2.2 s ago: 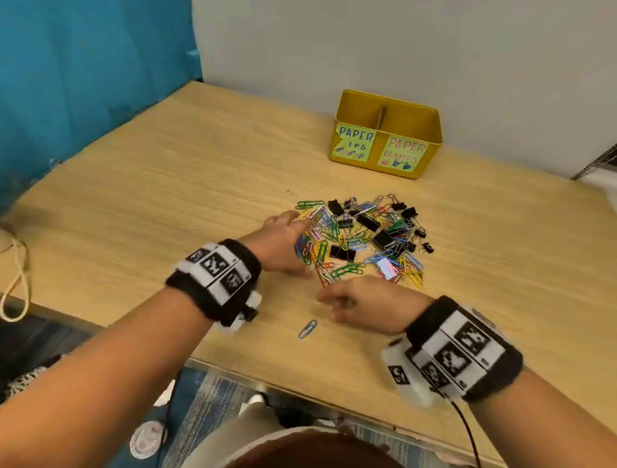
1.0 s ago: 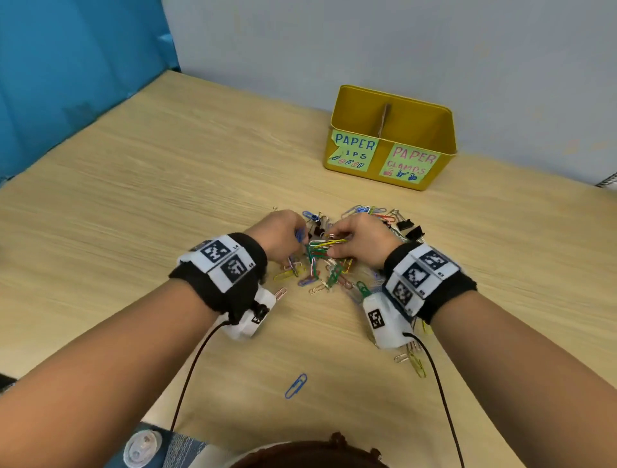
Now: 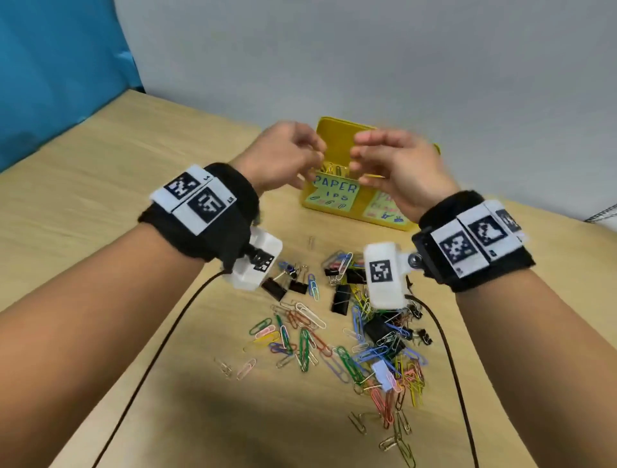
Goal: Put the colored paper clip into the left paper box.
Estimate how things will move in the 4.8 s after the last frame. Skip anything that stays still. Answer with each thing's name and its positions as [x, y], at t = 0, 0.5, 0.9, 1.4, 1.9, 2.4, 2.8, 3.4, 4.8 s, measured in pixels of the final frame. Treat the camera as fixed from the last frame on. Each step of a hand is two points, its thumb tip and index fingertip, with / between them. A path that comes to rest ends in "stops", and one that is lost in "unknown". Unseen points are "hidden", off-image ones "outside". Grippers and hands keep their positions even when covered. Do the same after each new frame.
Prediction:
bunch of colored paper clips: [299, 340] [299, 340] [299, 340] [299, 340] [291, 342] [298, 341] [289, 357] [286, 356] [279, 358]
medium black binder clip: [274, 289] [274, 289] [274, 289] [295, 281] [306, 290] [291, 274] [279, 316] [238, 246] [240, 247]
left hand: [319, 158]/[330, 153] [267, 303]/[288, 248] [250, 285]/[268, 254] [251, 339]/[264, 282] [295, 326]/[293, 275] [280, 393]/[290, 332] [257, 367]/[274, 322] [248, 296]/[257, 248] [256, 396]/[273, 323]
right hand: [359, 150]/[357, 139] [339, 272]/[320, 263] [332, 285]/[306, 274] [304, 286]/[290, 269] [309, 293]/[306, 284] [304, 272]/[299, 269] [326, 319]/[298, 308] [315, 317]/[290, 296] [270, 403]/[277, 324]

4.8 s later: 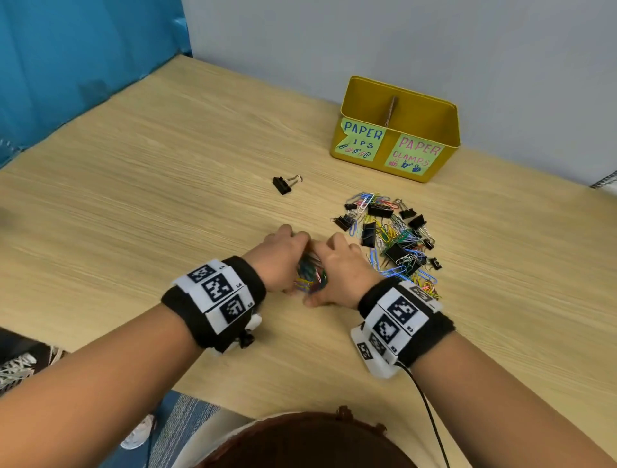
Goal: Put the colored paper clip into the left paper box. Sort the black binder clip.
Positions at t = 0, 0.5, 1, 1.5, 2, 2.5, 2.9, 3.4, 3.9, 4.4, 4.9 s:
bunch of colored paper clips: [310, 273] [327, 258] [353, 168] [370, 108] hidden hidden hidden hidden hidden hidden hidden
medium black binder clip: hidden hidden hidden [381, 206] [366, 208] [332, 190] [300, 174] [308, 163] stops
medium black binder clip: [368, 234] [368, 234] [368, 234] [368, 234] [368, 234] [368, 234] [368, 234] [371, 240] [373, 244] [375, 248] [358, 233]
small black binder clip: hidden hidden hidden hidden hidden hidden [281, 203] [274, 201] [267, 198] [261, 196] [261, 196]
small black binder clip: hidden hidden hidden hidden hidden hidden [291, 206] [280, 205] [278, 202] stops
small black binder clip: [342, 223] [342, 223] [342, 223] [342, 223] [338, 233] [317, 227] [317, 227] [321, 192] [330, 176] stops
left hand: [293, 296]/[306, 245] [307, 254]/[317, 251] [331, 183]/[340, 176] [371, 104]/[369, 97] [336, 253]/[351, 211] [314, 247]/[321, 189] [274, 213]/[292, 170] [268, 232]/[279, 197] [294, 222]/[305, 182] [369, 252]/[383, 232] [343, 206]/[344, 203]
right hand: [305, 300]/[310, 244] [328, 263]/[325, 253] [359, 168]/[360, 155] [382, 100]/[370, 86] [387, 210]/[374, 207] [373, 210]/[345, 212] [369, 240]/[336, 228] [344, 216]/[321, 196] [359, 246]/[326, 239] [397, 229]/[385, 236] [387, 220]/[366, 218]

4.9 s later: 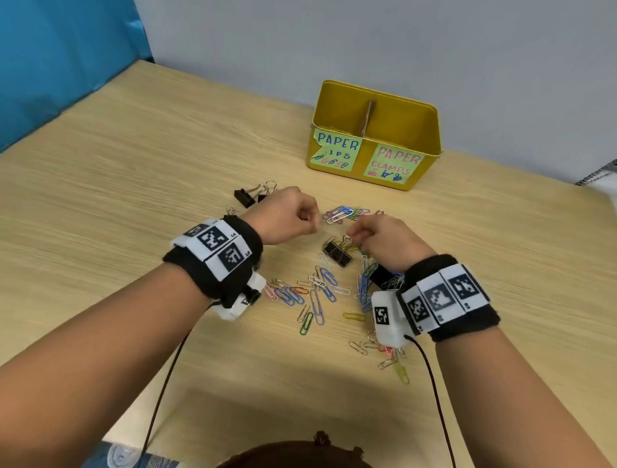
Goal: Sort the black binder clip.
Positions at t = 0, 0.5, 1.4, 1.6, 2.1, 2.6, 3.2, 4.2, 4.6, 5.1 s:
medium black binder clip: [337, 253] [306, 229] [260, 202] stops
large black binder clip: [385, 277] [385, 277] [385, 277] [389, 280] [380, 270] [364, 276] [350, 260] [307, 216] [295, 211] [295, 211]
small black binder clip: hidden hidden hidden hidden hidden hidden hidden hidden [376, 259] [383, 241]
left hand: [319, 227]/[320, 223] [308, 202]/[310, 213] [317, 239]/[338, 206] [370, 258]/[390, 229] [363, 286]/[380, 251] [360, 283]/[364, 246] [357, 251]/[369, 241] [303, 216]/[310, 169] [365, 276]/[356, 257] [331, 197]/[330, 190]
right hand: [367, 238]/[345, 236] [356, 244]/[327, 222] [387, 240]/[367, 229] [401, 283]/[385, 275] [409, 274]/[402, 260] [375, 271]/[371, 264] [358, 274]/[365, 231] [366, 271]/[345, 256] [384, 262]/[368, 247] [392, 227]/[382, 216]

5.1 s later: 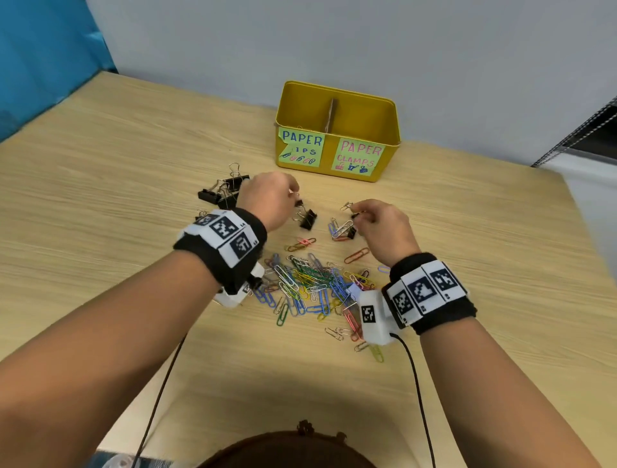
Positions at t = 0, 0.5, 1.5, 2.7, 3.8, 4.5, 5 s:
small black binder clip: [299, 204] [291, 190] stops
small black binder clip: [352, 230] [374, 232] [374, 226] [386, 237] stops
light blue binder clip: [354, 291] [354, 291] [354, 291] [354, 291] [437, 284] [446, 299] [446, 299]
left hand: [298, 191]/[298, 185] [343, 267]/[345, 238] [361, 241]/[352, 215] [350, 285]/[355, 251] [370, 334]/[382, 270] [263, 292]/[290, 258] [267, 303]/[283, 285]
right hand: [359, 216]/[350, 206] [387, 245]/[373, 243] [388, 238]/[375, 210] [401, 272]/[384, 262] [435, 276]/[431, 272] [365, 296]/[348, 274] [349, 326]/[340, 307]

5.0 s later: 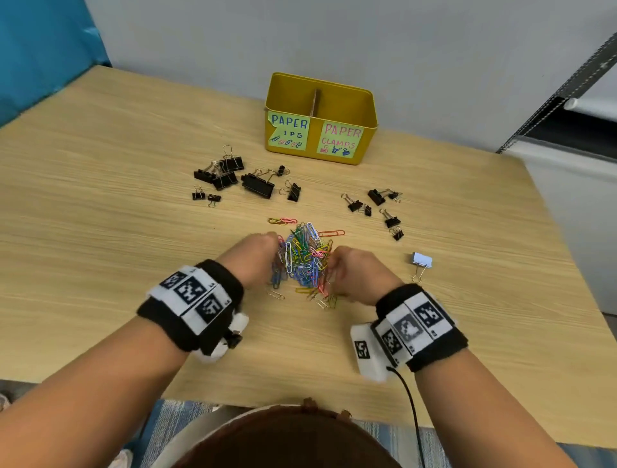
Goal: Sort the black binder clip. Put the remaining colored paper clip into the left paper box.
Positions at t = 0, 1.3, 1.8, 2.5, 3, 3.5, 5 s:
bunch of colored paper clips: [304, 254] [306, 249] [316, 113] hidden hidden hidden hidden
bunch of colored paper clips: hidden hidden [305, 269] [305, 269] [305, 279] [297, 281] [297, 58]
left hand: [261, 263]/[275, 250] [280, 248]/[283, 243] [293, 123]/[298, 114] [291, 85]/[288, 73] [290, 263]/[305, 248] [274, 296]/[286, 257] [291, 82]/[291, 71]
right hand: [335, 284]/[327, 269] [336, 253]/[332, 240] [342, 120]/[339, 103] [311, 80]/[302, 74] [326, 257]/[302, 251] [308, 299]/[308, 261] [296, 62]/[299, 54]

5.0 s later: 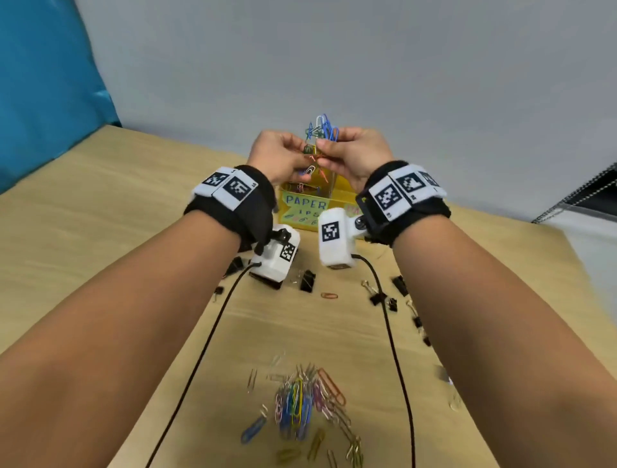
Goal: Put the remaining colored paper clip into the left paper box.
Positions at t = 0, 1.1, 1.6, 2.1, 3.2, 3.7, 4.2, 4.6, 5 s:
bunch of colored paper clips: [304, 400] [301, 403] [304, 417] [296, 412] [306, 310] [313, 158] hidden hidden hidden
bunch of colored paper clips: hidden hidden hidden hidden [291, 412] [291, 412] [291, 412] [293, 419] [298, 426]
left hand: [310, 165]/[311, 157] [275, 390]/[289, 363] [261, 410]/[290, 375] [278, 459]/[282, 386] [291, 313]/[294, 307] [303, 161]/[304, 156] [305, 247]/[314, 250] [279, 401]/[299, 373] [283, 467]/[282, 391]
right hand: [317, 147]/[321, 141] [331, 366]/[304, 360] [334, 433]/[328, 389] [279, 455]/[308, 375] [314, 318]/[309, 305] [312, 172]/[313, 173] [324, 211]/[318, 215] [304, 401]/[293, 383] [299, 462]/[305, 394]

